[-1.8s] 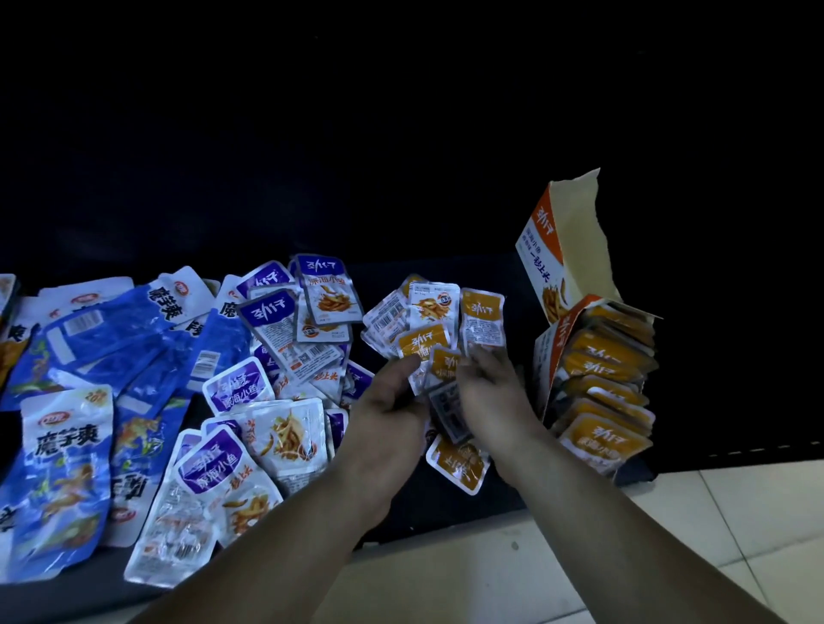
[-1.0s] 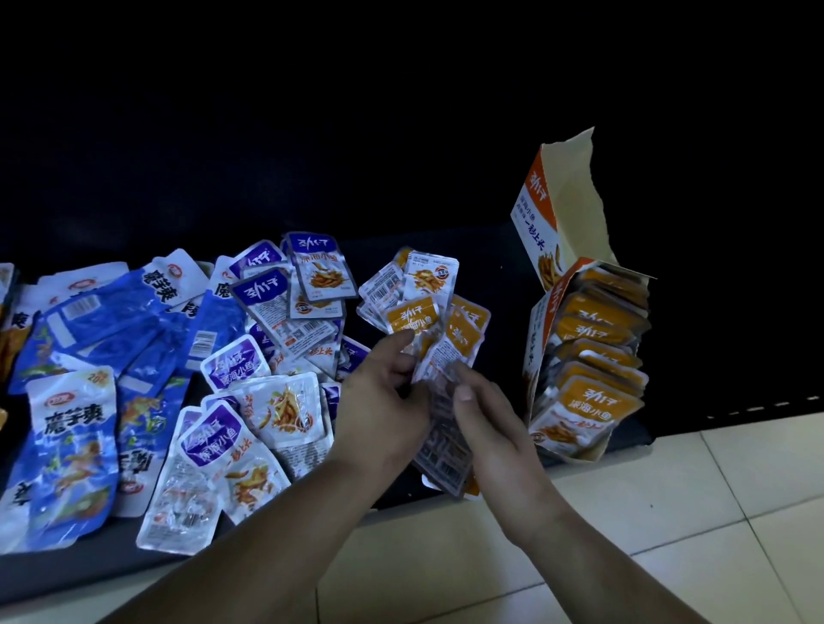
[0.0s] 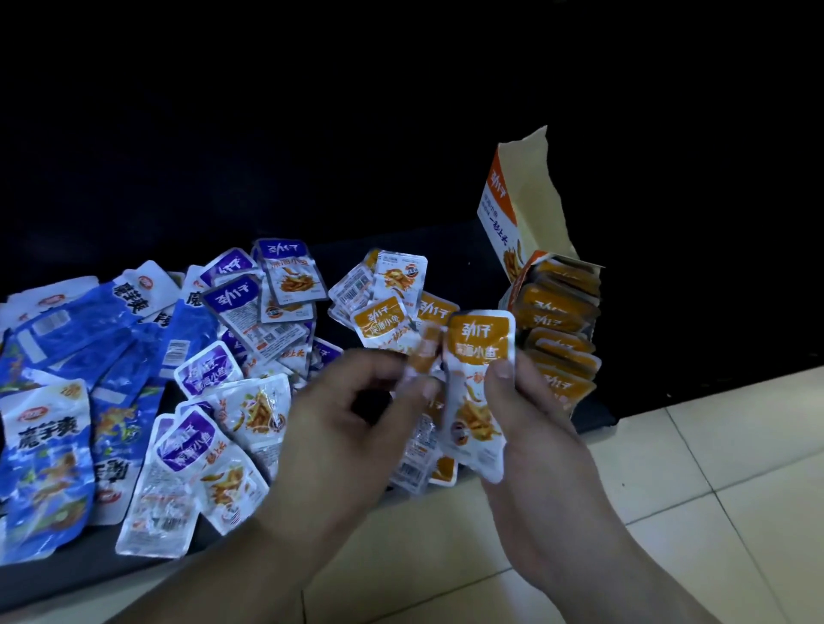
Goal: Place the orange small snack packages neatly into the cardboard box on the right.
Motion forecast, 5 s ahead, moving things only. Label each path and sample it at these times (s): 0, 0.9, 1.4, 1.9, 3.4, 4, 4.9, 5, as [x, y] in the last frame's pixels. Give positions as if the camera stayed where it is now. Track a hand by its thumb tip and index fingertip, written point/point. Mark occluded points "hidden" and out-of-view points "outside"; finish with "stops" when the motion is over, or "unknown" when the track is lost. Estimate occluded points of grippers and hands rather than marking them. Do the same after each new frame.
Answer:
stack of orange snack packets: [470, 392] [537, 411] [526, 425] [515, 437] [512, 412] [551, 420] [550, 405] [536, 402]
left hand: [430, 380]/[424, 380] [417, 439]/[395, 383] unknown
right hand: [493, 366]/[468, 338] [506, 397]/[511, 368] unknown

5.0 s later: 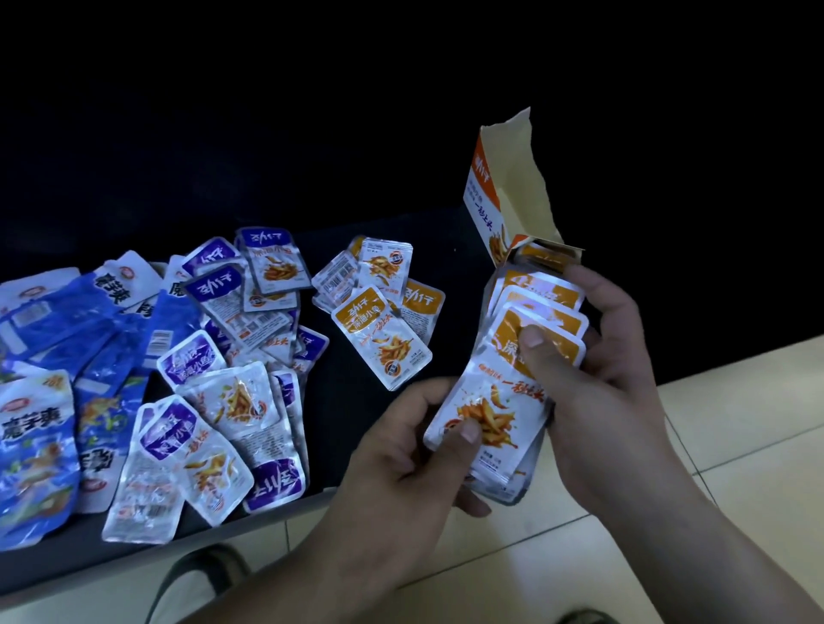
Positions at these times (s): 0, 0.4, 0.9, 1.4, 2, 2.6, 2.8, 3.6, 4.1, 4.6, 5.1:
stack of orange snack packets: [509, 383] [471, 390] [490, 375] [488, 388] [568, 412] [545, 418] [552, 394] [586, 358] [623, 328] [557, 363] [545, 365]
left hand: [478, 422]/[484, 390] [448, 425]/[445, 339] [457, 433]/[429, 339] [445, 406]/[437, 336] [511, 423]/[520, 393] [507, 433]/[508, 331] [504, 417]/[517, 360] [486, 411]/[520, 392] [449, 404]/[471, 357] [482, 428]/[501, 394] [488, 432]/[499, 386]
right hand: [528, 339]/[560, 278] [480, 367]/[501, 313] [496, 358]/[539, 331] [483, 386]/[512, 333] [544, 373]/[577, 334] [528, 430]/[528, 321] [535, 403]/[551, 308] [583, 350]/[624, 272] [600, 334]/[662, 248] [529, 382]/[541, 292] [524, 380]/[551, 297]

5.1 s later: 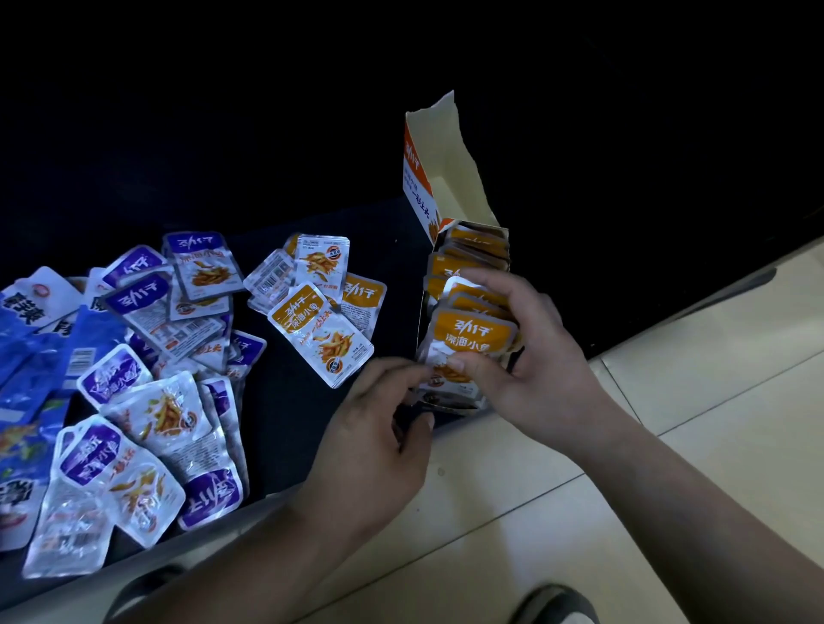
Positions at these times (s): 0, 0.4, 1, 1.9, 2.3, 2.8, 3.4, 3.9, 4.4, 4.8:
stack of orange snack packets: [466, 345] [475, 342] [470, 334] [457, 349] [461, 346] [451, 349] [445, 348] [383, 342] stops
bunch of orange snack packets: [317, 304] [317, 304] [317, 304] [317, 304] [317, 304] [317, 304] [317, 304] [327, 302] [320, 344] [325, 349]
left hand: [426, 419]/[434, 372] [430, 429]/[433, 353] [427, 427]/[436, 367] [437, 372]/[433, 301] [446, 360]/[445, 307] [424, 382]/[414, 308] [418, 391]/[397, 321] [335, 330]/[331, 272] [323, 366]/[305, 278] [319, 362]/[313, 278]
right hand: [453, 363]/[468, 276] [467, 359]/[495, 274] [453, 371]/[504, 275] [451, 389]/[497, 294] [452, 382]/[494, 294] [459, 378]/[490, 305] [465, 380]/[502, 302] [323, 359]/[323, 315] [330, 363]/[328, 324] [325, 399]/[339, 324]

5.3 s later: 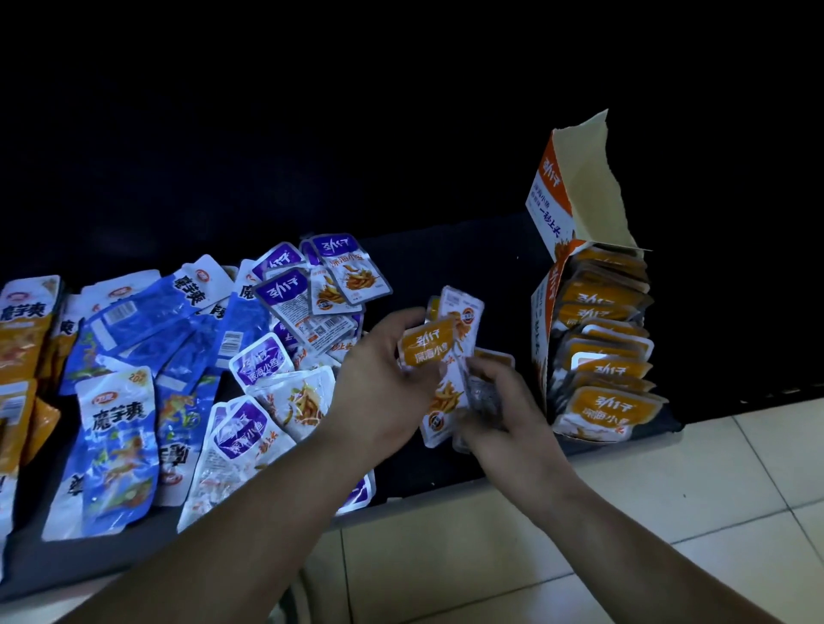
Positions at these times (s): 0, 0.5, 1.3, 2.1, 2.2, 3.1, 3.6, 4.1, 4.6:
bunch of orange snack packets: [444, 367] [438, 371] [441, 354] [467, 376] [468, 389] [500, 389] [545, 409] [625, 396] [632, 399]
left hand: [438, 363]/[436, 317] [423, 371]/[394, 323] [410, 344]/[410, 328] [433, 359]/[428, 350] [455, 370]/[438, 359] [449, 393]/[433, 360] [481, 422]/[494, 382] [525, 405]/[492, 366] [466, 358]/[429, 327]
right hand: [460, 410]/[459, 362] [475, 356]/[475, 347] [498, 346]/[499, 328] [483, 387]/[495, 318] [458, 413]/[489, 324] [526, 359]/[545, 294] [527, 369]/[560, 301] [587, 369]/[629, 295] [595, 368]/[650, 319]

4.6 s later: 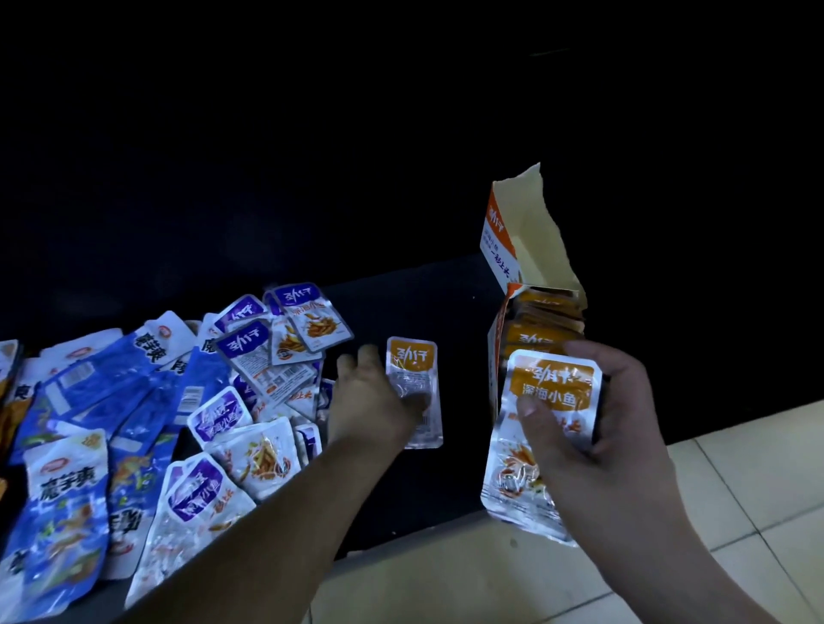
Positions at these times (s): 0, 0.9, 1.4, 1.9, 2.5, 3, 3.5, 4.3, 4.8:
bunch of orange snack packets: [541, 440] [454, 432] [472, 424] [462, 422] [577, 444] [608, 457] [617, 421] [568, 429] [566, 417]
left hand: [425, 398]/[389, 369] [405, 408]/[425, 379] [428, 429]/[436, 355] [446, 445]/[440, 352] [540, 479]/[533, 397] [564, 489]/[564, 440] [491, 492]/[508, 475] [513, 457]/[519, 449] [516, 454]/[513, 451]
right hand: [523, 408]/[563, 360] [498, 380]/[498, 352] [471, 378]/[505, 339] [497, 354]/[498, 328] [591, 393]/[606, 359] [602, 464]/[603, 378] [608, 437]/[617, 350] [571, 461]/[569, 374] [558, 456]/[566, 420]

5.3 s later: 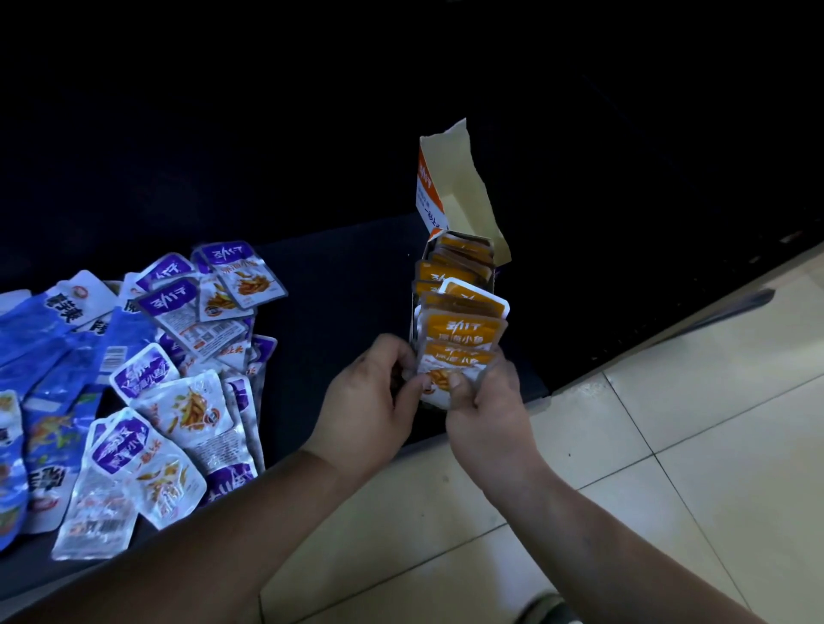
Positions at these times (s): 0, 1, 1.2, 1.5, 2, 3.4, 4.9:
bunch of orange snack packets: [458, 341] [459, 342] [459, 346] [440, 342] [437, 346] [449, 352] [442, 349]
left hand: [424, 374]/[411, 368] [433, 383]/[410, 374] [432, 377]/[417, 360] [435, 372]/[435, 359] [436, 363]/[436, 368] [435, 396]/[443, 347] [437, 360]/[435, 351]
right hand: [453, 375]/[461, 343] [454, 379]/[457, 350] [458, 382]/[458, 360] [454, 383]/[468, 369] [457, 397]/[470, 404] [473, 376]/[489, 327] [469, 356]/[467, 331]

